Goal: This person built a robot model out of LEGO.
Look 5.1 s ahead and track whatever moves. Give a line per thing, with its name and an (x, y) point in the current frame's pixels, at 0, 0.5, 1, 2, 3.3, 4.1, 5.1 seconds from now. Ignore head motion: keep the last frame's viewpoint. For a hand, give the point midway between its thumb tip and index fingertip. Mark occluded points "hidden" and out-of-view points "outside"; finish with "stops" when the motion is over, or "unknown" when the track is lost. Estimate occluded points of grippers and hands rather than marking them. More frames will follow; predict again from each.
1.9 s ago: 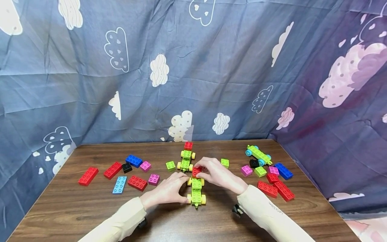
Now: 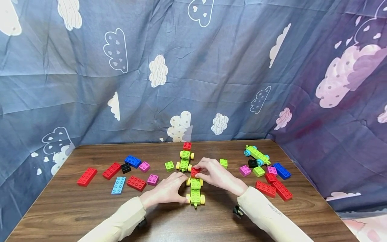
green toy car with yellow wheels and red brick: (195, 189) (195, 189) (196, 189) (199, 189) (203, 184) (205, 176) (207, 171)
left hand: (194, 190) (194, 189) (194, 190) (199, 191) (202, 190) (204, 185) (205, 178)
right hand: (201, 172) (202, 171) (202, 171) (207, 172) (215, 169) (241, 170) (261, 187)

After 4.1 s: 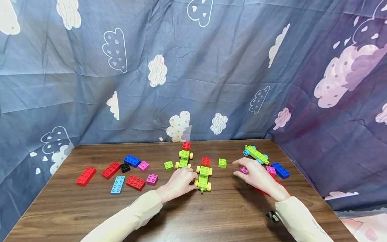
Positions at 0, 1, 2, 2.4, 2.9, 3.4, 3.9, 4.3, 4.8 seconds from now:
green toy car with yellow wheels and red brick: (204, 175) (206, 170) (206, 166) (206, 163) stops
red 2x4 brick: (262, 190) (263, 186) (259, 189) (253, 189) (243, 189) (241, 189) stops
left hand: (203, 184) (204, 178) (205, 174) (204, 170) (199, 172) (174, 171) (139, 173) (128, 180) (123, 187)
right hand: (240, 169) (260, 187) (263, 190) (257, 191) (247, 189) (245, 188) stops

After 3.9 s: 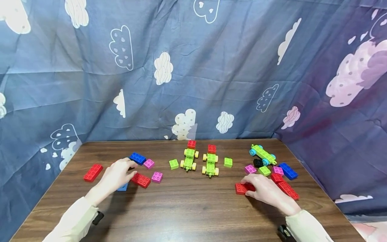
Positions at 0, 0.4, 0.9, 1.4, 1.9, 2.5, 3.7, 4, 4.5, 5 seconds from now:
red 2x4 brick: (246, 189) (245, 189) (245, 189) (245, 189) (244, 189) (243, 189) (230, 187) (226, 187) (220, 185) (214, 185)
light blue 2x4 plate: (123, 186) (124, 182) (121, 188) (122, 193) (133, 198) (157, 202) (189, 194) (194, 191) (197, 189) (197, 188)
left hand: (144, 171) (134, 177) (129, 184) (123, 192) (133, 199) (156, 204) (188, 194) (193, 193) (196, 190) (197, 189)
right hand: (249, 189) (249, 190) (249, 189) (248, 190) (247, 189) (245, 188) (233, 187) (229, 186) (222, 185) (216, 184)

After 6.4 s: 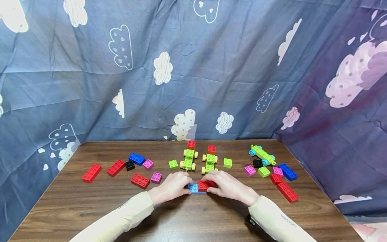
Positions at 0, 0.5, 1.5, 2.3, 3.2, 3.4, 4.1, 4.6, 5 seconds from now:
left hand: (197, 190) (198, 190) (197, 190) (197, 189) (186, 184) (179, 180) (149, 183) (147, 186) (150, 189)

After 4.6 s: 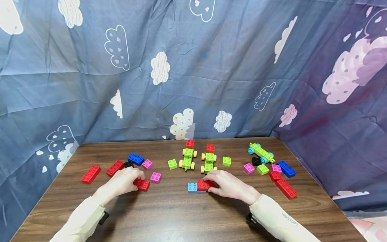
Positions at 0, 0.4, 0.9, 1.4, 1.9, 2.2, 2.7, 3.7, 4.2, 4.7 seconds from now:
red 2x4 brick: (140, 184) (143, 187) (152, 189) (164, 188) (177, 186) (183, 183) (188, 183) stops
left hand: (146, 186) (149, 189) (158, 189) (170, 188) (184, 186) (191, 184) (195, 184) (197, 185) stops

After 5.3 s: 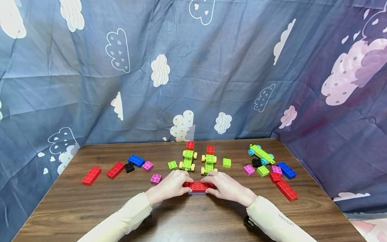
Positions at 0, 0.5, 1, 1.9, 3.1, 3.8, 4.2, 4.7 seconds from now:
green toy car with yellow wheels and red brick: (188, 158) (188, 158) (188, 158) (188, 158) (188, 159) (189, 165) (190, 167) (189, 171)
left hand: (199, 187) (199, 187) (199, 187) (199, 186) (194, 148) (196, 152) (197, 154) (196, 158)

